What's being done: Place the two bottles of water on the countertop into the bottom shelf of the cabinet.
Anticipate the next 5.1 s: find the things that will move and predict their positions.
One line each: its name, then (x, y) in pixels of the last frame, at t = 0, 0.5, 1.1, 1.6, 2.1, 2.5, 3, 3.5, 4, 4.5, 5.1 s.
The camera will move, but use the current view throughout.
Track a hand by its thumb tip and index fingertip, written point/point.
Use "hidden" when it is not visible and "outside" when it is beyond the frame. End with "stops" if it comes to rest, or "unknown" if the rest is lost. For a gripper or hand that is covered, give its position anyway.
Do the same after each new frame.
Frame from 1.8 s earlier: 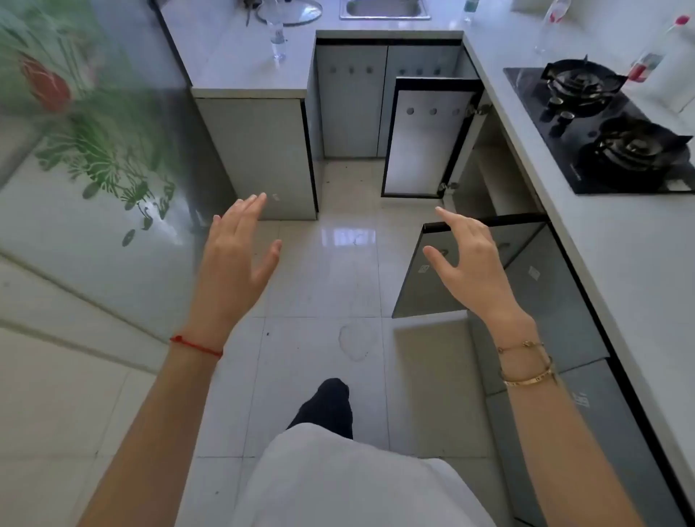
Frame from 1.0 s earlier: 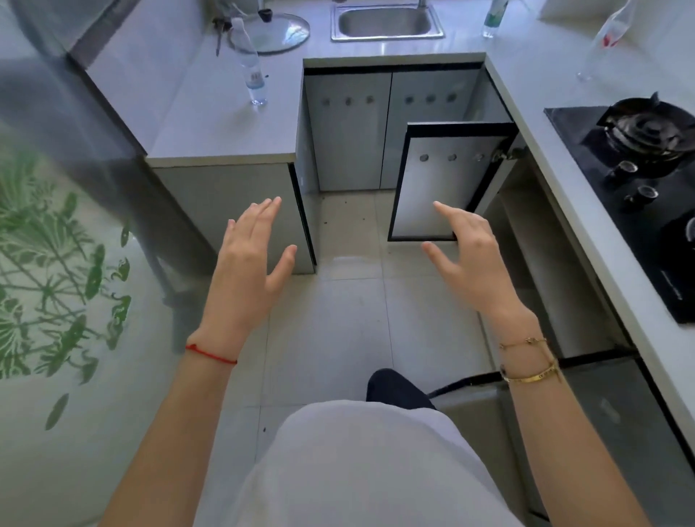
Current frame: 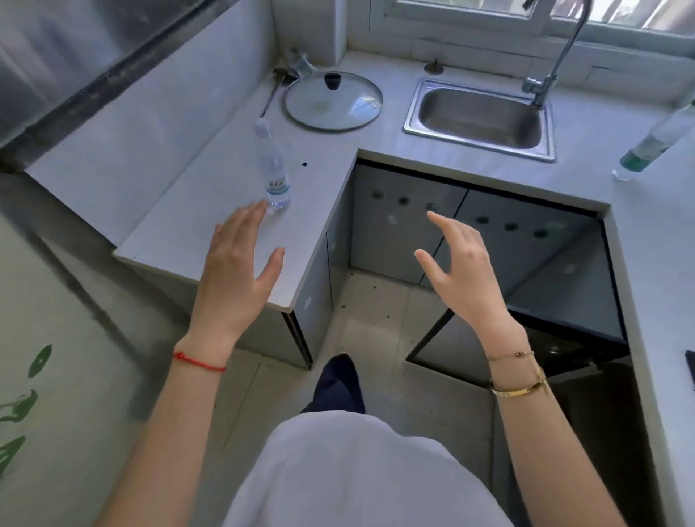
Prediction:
clear water bottle with pale cap and blue label: (273, 166) (273, 166) (273, 166) (322, 136) (438, 109) (501, 102) (564, 80) (585, 68) (574, 69) (552, 106) (606, 244)
water bottle with green cap and green label: (655, 145) (655, 145) (655, 145) (655, 145) (655, 145) (655, 145) (655, 143) (648, 150) (608, 154) (565, 188) (598, 336)
left hand: (278, 248)/(263, 203) (269, 146)/(248, 111) (275, 137)/(267, 114) (327, 102)/(329, 88) (452, 83)/(460, 66) (516, 81)/(527, 67) (571, 70)/(584, 59) (589, 69)/(601, 58) (576, 81)/(594, 69) (560, 129)/(581, 125) (605, 277)/(636, 274)
right hand: (420, 251)/(433, 214) (371, 140)/(374, 113) (361, 115)/(363, 90) (410, 108)/(418, 84) (527, 107)/(549, 87) (625, 101)/(653, 88) (686, 97)/outside (682, 117)/(689, 110) (641, 127)/(653, 116) (593, 183)/(611, 168) (616, 354)/(644, 349)

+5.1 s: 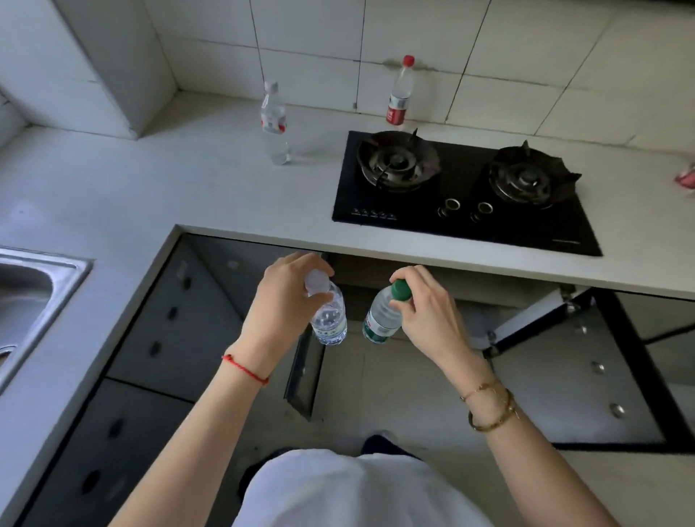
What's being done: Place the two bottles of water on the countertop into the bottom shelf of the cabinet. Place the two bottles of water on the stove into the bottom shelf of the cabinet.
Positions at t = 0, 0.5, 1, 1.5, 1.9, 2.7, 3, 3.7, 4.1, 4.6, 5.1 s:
clear water bottle with pale cap and blue label: (328, 312) (384, 299) (365, 305) (357, 305) stops
water bottle with green cap and green label: (386, 313) (403, 301) (378, 306) (369, 305) (368, 305) (375, 300) stops
left hand: (328, 295)/(330, 273) (379, 291)/(381, 277) (363, 300)/(362, 298) (357, 302)/(357, 302) (356, 298)/(356, 299) (368, 309)/(366, 295) (382, 302)/(380, 283) (374, 248)/(364, 227) (325, 148)/(312, 129) (291, 85)/(275, 63) (284, 88)/(282, 80)
right hand: (396, 301)/(394, 283) (410, 297)/(411, 285) (384, 307)/(381, 298) (373, 302)/(371, 293) (371, 301)/(371, 293) (394, 309)/(395, 296) (422, 300)/(425, 281) (450, 239)/(455, 213) (412, 158)/(417, 134) (385, 87)/(389, 68) (381, 70)/(384, 53)

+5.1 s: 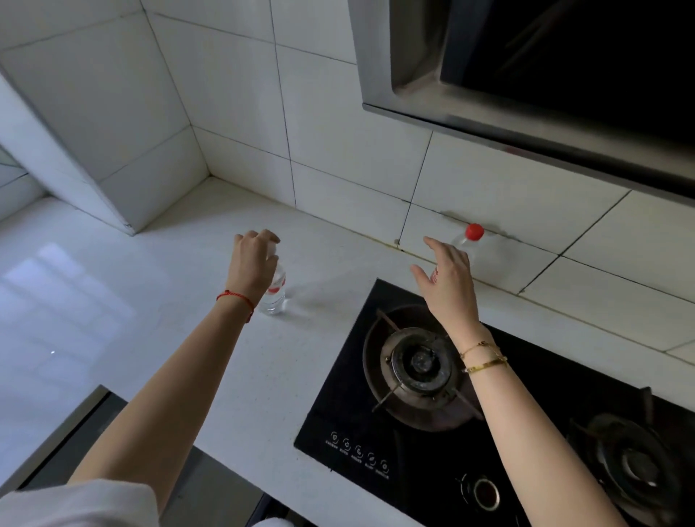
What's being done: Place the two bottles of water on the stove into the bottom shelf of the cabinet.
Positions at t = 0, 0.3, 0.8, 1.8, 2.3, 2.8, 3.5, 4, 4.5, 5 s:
water bottle with white cap and red-white label: (274, 283) (308, 267) (339, 277) (346, 431) outside outside outside (382, 502) (389, 496) (394, 507)
water bottle with red cap and red label: (465, 246) (449, 266) (448, 269) (442, 410) outside outside outside (402, 507) (407, 498) (410, 508)
left hand: (270, 256)/(273, 243) (304, 244)/(309, 229) (344, 256)/(348, 239) (353, 480)/(375, 449) outside outside outside (381, 515)/(389, 509) (390, 504)/(398, 499) outside/(400, 510)
right hand: (415, 266)/(427, 239) (455, 242)/(469, 220) (469, 247)/(470, 236) (494, 483)/(505, 462) outside outside outside outside/(408, 515) (417, 522)/(413, 508) outside/(421, 515)

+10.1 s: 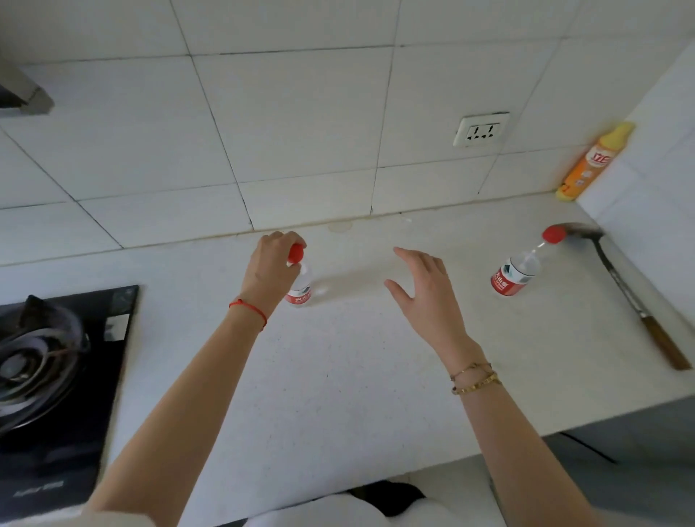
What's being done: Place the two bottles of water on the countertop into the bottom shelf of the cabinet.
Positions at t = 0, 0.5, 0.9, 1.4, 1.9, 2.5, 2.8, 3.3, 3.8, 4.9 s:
water bottle with red cap and red label: (299, 278) (388, 297) (447, 301) (448, 345) outside outside hidden hidden outside (126, 510)
water bottle with red cap and red label: (523, 264) (523, 264) (525, 267) (523, 284) (455, 482) outside outside hidden outside (130, 520)
left hand: (289, 265)/(301, 250) (391, 284)/(403, 264) (459, 290)/(469, 269) (468, 343)/(472, 317) outside unknown
right hand: (389, 281)/(398, 249) (518, 271)/(534, 244) (553, 250)/(561, 224) (542, 273)/(546, 257) (471, 494)/(464, 471) outside unknown

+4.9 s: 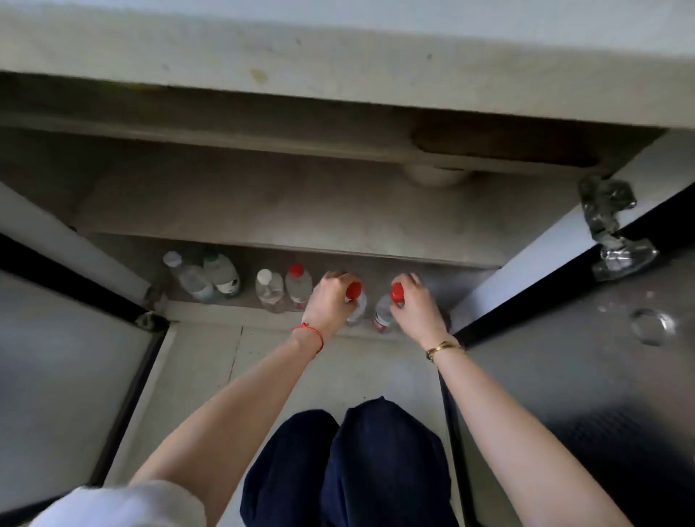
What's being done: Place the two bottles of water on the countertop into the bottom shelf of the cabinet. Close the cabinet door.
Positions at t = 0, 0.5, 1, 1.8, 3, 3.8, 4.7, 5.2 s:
water bottle with red cap and red label: (355, 305) (364, 294) (365, 294) hidden hidden hidden (348, 322) (348, 322)
gray cabinet door with black trim: (60, 380) (60, 380) (60, 380) (60, 380) outside outside (60, 320) (84, 279)
left hand: (347, 302)/(358, 287) (356, 288)/(371, 278) (362, 290)/(369, 263) (260, 318)/(255, 288) outside outside (227, 326)/(159, 282) (238, 274)/(188, 222)
right hand: (394, 303)/(395, 289) (391, 285)/(391, 272) (392, 291)/(398, 267) (296, 292)/(296, 261) unknown

